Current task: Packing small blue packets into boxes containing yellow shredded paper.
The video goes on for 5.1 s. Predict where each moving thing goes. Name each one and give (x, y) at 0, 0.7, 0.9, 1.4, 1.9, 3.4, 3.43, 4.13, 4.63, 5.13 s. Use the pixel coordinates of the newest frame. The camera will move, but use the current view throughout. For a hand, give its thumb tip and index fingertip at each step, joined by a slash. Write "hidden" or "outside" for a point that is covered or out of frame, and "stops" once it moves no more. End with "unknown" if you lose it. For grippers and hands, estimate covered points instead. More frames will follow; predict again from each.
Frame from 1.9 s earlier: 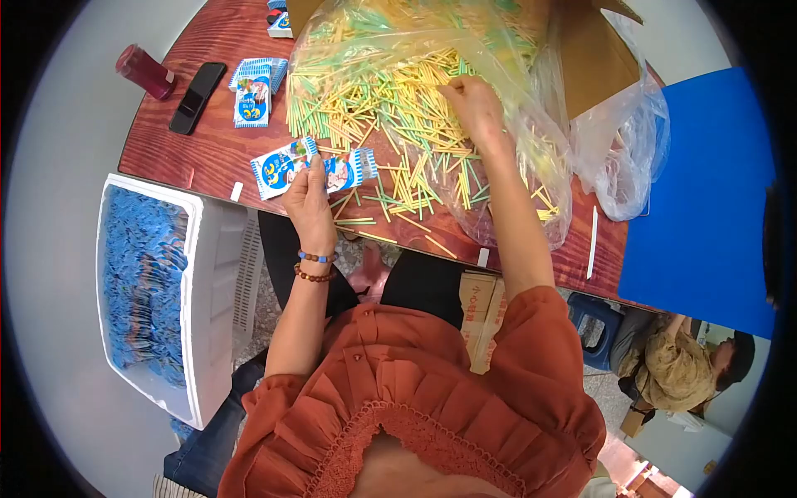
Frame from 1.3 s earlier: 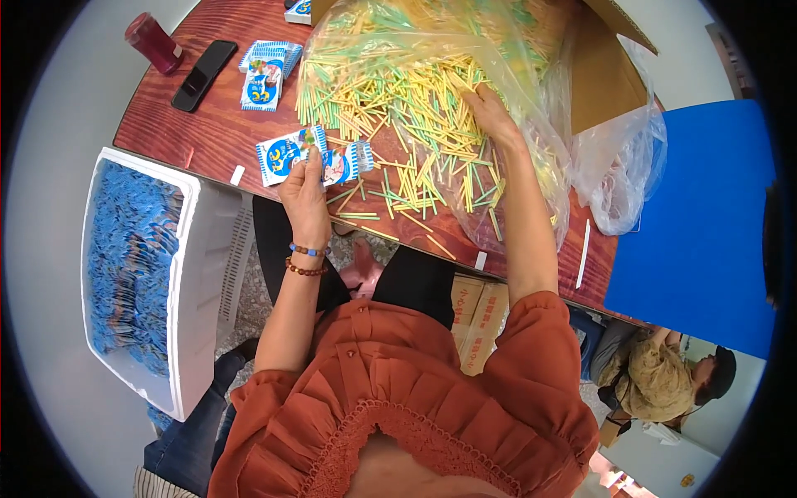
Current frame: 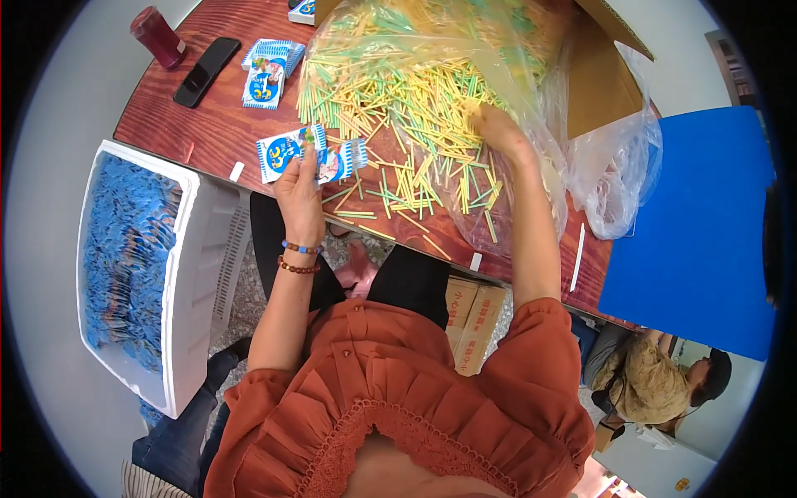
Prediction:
blue and white candy packet: (340, 161) (339, 162) (345, 158) (363, 149) (360, 144) (366, 121) (362, 120) (359, 126) (354, 127) (321, 111)
bunch of yellow and green candy sticks: (474, 116) (476, 104) (467, 103) (446, 110) (428, 105) (384, 108) (384, 108) hidden hidden hidden
a few candy sticks: hidden hidden hidden hidden hidden hidden hidden (445, 127) (407, 87) hidden
left hand: (307, 149)/(320, 154) (311, 153)/(323, 157) (316, 152)/(328, 156) (343, 143)/(356, 153) (329, 135)/(341, 157) (334, 118)/(347, 137) (332, 118)/(346, 135) (327, 124)/(346, 130) (324, 125)/(343, 127) (293, 118)/(306, 104)
right hand: (471, 113)/(478, 113) (468, 99)/(460, 104) (461, 94)/(452, 92) (436, 112)/(431, 103) (421, 98)/(418, 86) (446, 84)/(432, 74) (451, 90)/(439, 82) (448, 128)/(451, 126) (401, 92)/(402, 92) (327, 108)/(340, 82)

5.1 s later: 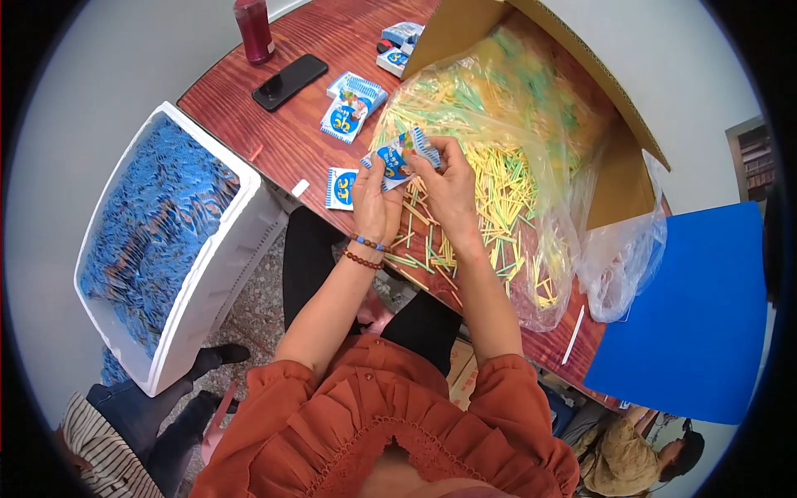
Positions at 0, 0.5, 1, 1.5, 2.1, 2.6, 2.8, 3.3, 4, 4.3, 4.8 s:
blue and white candy packet: (401, 159) (358, 111) (342, 119) stops
blue and white candy packet: (345, 188) (345, 188) (345, 188) (364, 168) (395, 188) (405, 192) (415, 200) (409, 203) (403, 199) (404, 198) (414, 198)
left hand: (374, 156)/(387, 147) (328, 131)/(338, 123) (321, 134)/(320, 132) (315, 143)/(317, 136) (380, 175)/(383, 175) (374, 174)/(388, 180) (383, 178)/(397, 185) (380, 185)/(390, 191) (370, 183)/(383, 192) (370, 183)/(383, 192) (381, 185)/(391, 193)
right hand: (411, 159)/(424, 140) (378, 106)/(373, 106) (376, 129)/(386, 120) (389, 171)/(391, 170) (409, 184)/(406, 183) (434, 205)/(431, 192) (420, 217)/(416, 201) (420, 225)/(415, 214) (496, 206)/(512, 211) (502, 206)/(516, 209) (504, 187)/(497, 186)

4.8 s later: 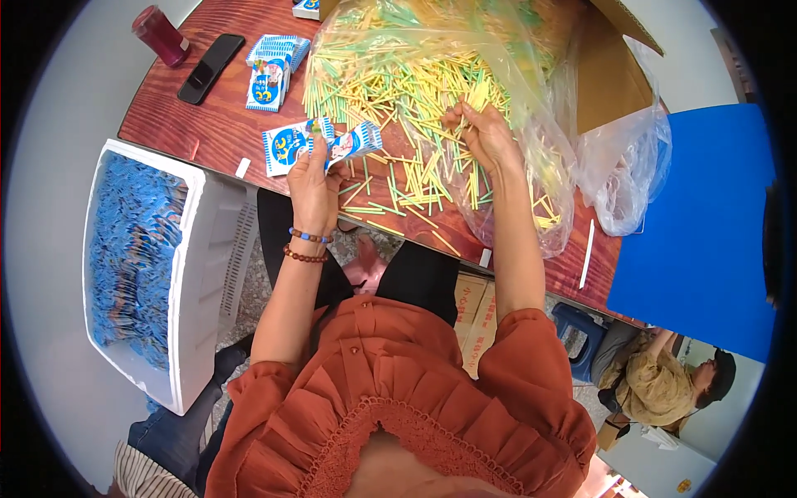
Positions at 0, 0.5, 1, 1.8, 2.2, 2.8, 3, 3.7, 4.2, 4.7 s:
blue and white candy packet: (354, 142) (362, 139) (361, 136) (385, 119) (368, 109) (267, 83) (263, 93) stops
blue and white candy packet: (294, 146) (294, 146) (294, 146) (294, 146) (294, 146) (294, 146) (294, 146) (286, 131) (311, 136) (338, 140)
bunch of yellow and green candy sticks: (474, 103) (472, 100) (415, 108) (415, 102) hidden hidden hidden hidden hidden hidden
left hand: (317, 138)/(332, 143) (327, 134)/(344, 142) (328, 129)/(348, 132) (353, 111)/(372, 111) (342, 107)/(365, 103) (244, 114)/(254, 105) (228, 121)/(233, 113) (242, 112)/(243, 106) (312, 124)/(316, 118) (307, 128)/(326, 133)
right hand: (466, 102)/(459, 102) (468, 88)/(457, 85) (417, 98)/(397, 93) (434, 88)/(407, 70) (445, 90)/(422, 81) (286, 68)/(292, 69) (265, 80)/(278, 70) (322, 123)/(335, 119) (343, 127)/(341, 123) (387, 117)/(377, 115)

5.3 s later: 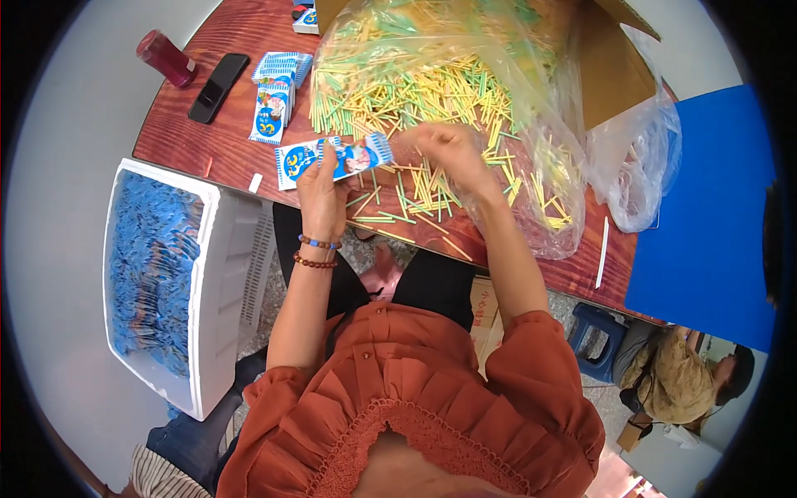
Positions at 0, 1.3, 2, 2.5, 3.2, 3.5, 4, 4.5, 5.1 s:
blue and white candy packet: (360, 156) (354, 153) (362, 147) (375, 139) (387, 127) (403, 127) (414, 122) (425, 119) (410, 104)
bunch of yellow and green candy sticks: hidden (486, 98) (482, 93) (449, 96) (447, 99) (468, 88) hidden hidden hidden
left hand: (329, 146)/(346, 152) (322, 148)/(340, 151) (331, 143)/(347, 147) (343, 136)/(365, 140) (357, 119)/(379, 118) (373, 117)/(394, 118) (384, 114)/(406, 114) (394, 110)/(415, 107) (380, 105)/(407, 93)
right hand: (409, 150)/(406, 149) (479, 98)/(475, 98) (475, 87)/(465, 91) (447, 90)/(417, 90) (442, 89)/(416, 81) (455, 88)/(428, 79) (451, 106)/(439, 80) (458, 96)/(452, 69) (440, 106)/(449, 80)

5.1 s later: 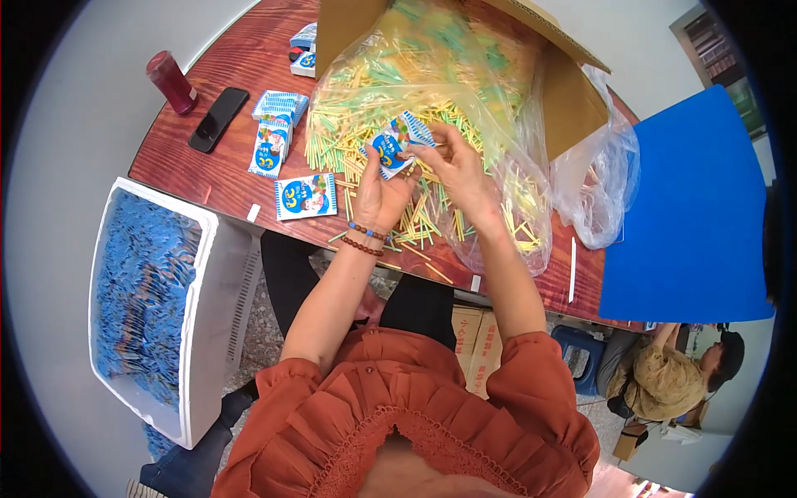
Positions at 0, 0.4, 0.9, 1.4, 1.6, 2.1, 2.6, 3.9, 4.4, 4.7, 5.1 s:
blue and white candy packet: (397, 144) (319, 134) (268, 147) stops
blue and white candy packet: (306, 197) (306, 197) (306, 197) (305, 189) (309, 175) (350, 182) (366, 182) (355, 189) (369, 176) (377, 169) (382, 169)
bunch of yellow and green candy sticks: hidden hidden hidden hidden hidden hidden hidden (455, 145) (439, 139) stops
left hand: (369, 145)/(392, 135) (303, 146)/(317, 132) (244, 169)/(246, 165) (243, 173)/(245, 168) (248, 173)/(250, 168) (334, 169)/(338, 168) (333, 176)/(345, 181) (324, 184)/(336, 185) (342, 176)/(352, 182) (350, 169)/(361, 174) (353, 166)/(366, 166)
right hand: (421, 146)/(428, 123) (349, 118)/(345, 118) (281, 138)/(289, 123) (319, 179)/(331, 175) (326, 160)/(329, 158) (367, 176)/(365, 172) (408, 172)/(401, 167) (451, 134)/(454, 137) (441, 131)/(434, 126) (442, 129)/(434, 125) (437, 129)/(413, 131)

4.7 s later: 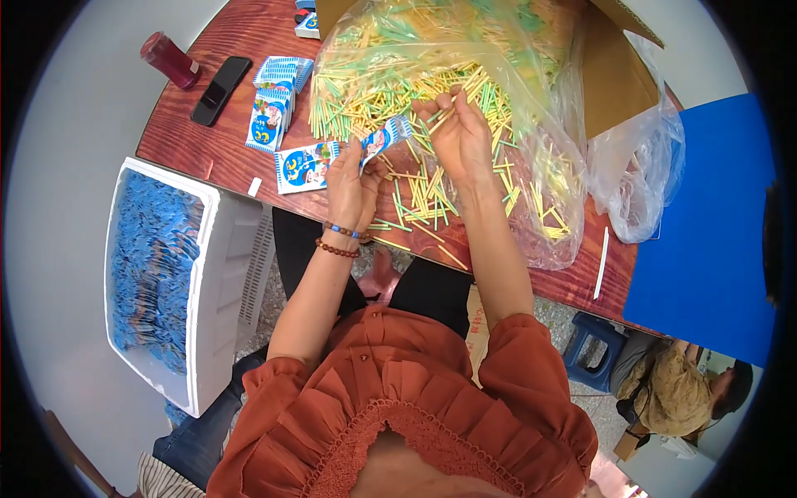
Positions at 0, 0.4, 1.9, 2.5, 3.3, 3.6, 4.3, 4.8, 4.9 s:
blue and white candy packet: (384, 138) (389, 139) (401, 122) (380, 131) (394, 141) (398, 143) (403, 125) (383, 123) (361, 123)
bunch of yellow and green candy sticks: (453, 103) (450, 103) (426, 110) hidden hidden hidden hidden hidden hidden
left hand: (354, 138)/(368, 144) (356, 135)/(372, 136) (371, 117)/(384, 120) (350, 127)/(367, 131) (364, 133)/(383, 137) (363, 134)/(381, 137) (372, 120)/(389, 119) (348, 120)/(366, 112) (336, 123)/(353, 113)
right hand: (461, 93)/(451, 89) (449, 94)/(422, 97) (474, 96)/(453, 85) (447, 143)/(453, 136) (451, 118)/(451, 107) (430, 124)/(430, 115) (431, 114)/(426, 97) (410, 95)/(405, 87) (386, 92)/(380, 79)

